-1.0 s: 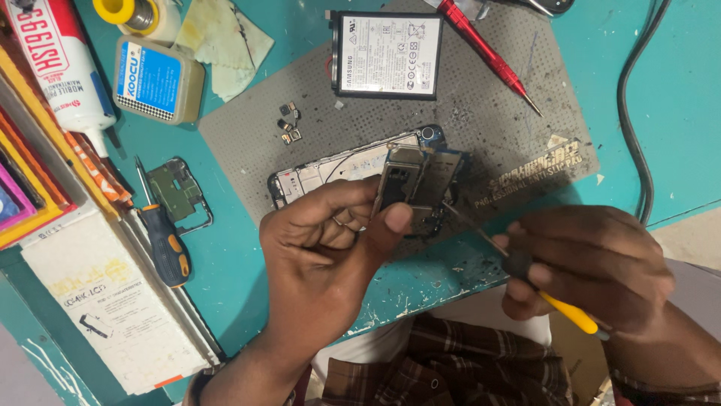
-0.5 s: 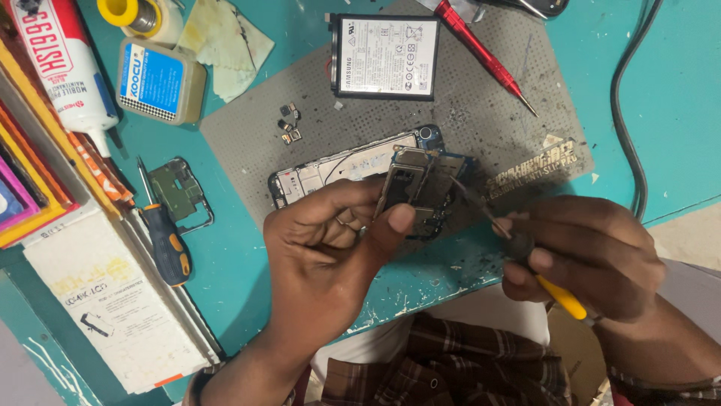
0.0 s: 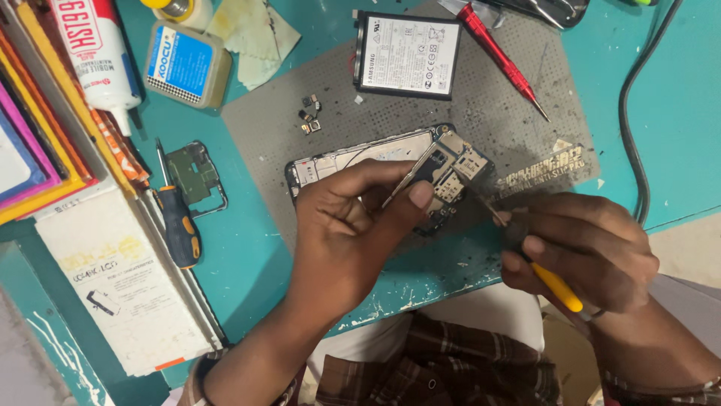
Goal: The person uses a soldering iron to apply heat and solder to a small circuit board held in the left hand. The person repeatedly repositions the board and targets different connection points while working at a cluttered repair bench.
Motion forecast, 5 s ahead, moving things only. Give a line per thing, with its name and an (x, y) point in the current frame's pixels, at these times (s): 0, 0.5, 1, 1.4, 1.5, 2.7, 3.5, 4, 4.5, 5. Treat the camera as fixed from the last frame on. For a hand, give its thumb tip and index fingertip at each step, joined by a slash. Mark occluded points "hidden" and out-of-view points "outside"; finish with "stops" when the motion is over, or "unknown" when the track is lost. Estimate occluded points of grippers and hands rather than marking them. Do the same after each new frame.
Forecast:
small phone circuit board: (442, 175) (443, 167) (444, 166) (419, 122) (414, 112) (398, 87) (323, 44) (391, 102) (373, 80) (381, 83)
yellow-handled soldering iron: (525, 250) (534, 241) (519, 229) (486, 188) (480, 172) (506, 150) (553, 93) (553, 96) (545, 99) (555, 94)
left hand: (421, 194)/(428, 172) (431, 197)/(435, 156) (433, 183)/(419, 158) (407, 141)/(400, 92) (401, 129)/(383, 75) (384, 123)/(394, 113) (314, 96)/(318, 72) (359, 109)/(362, 101) (324, 92)/(348, 48) (356, 103)/(345, 21)
right hand: (498, 248)/(531, 245) (506, 232)/(547, 232) (487, 221)/(513, 219) (461, 174)/(482, 168) (458, 164)/(481, 155) (478, 137)/(507, 130) (538, 102)/(565, 97) (543, 104)/(566, 97) (533, 109)/(560, 103) (560, 116)/(568, 95)

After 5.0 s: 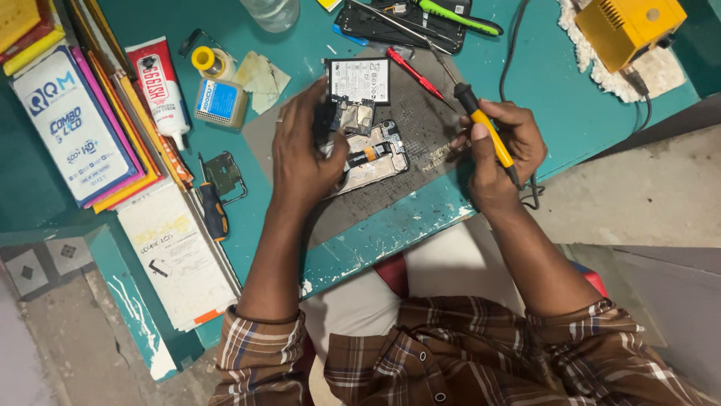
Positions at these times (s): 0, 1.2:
left hand: (336, 133)/(321, 79) (355, 141)/(351, 124)
right hand: (480, 125)/(485, 110) (483, 118)/(502, 114)

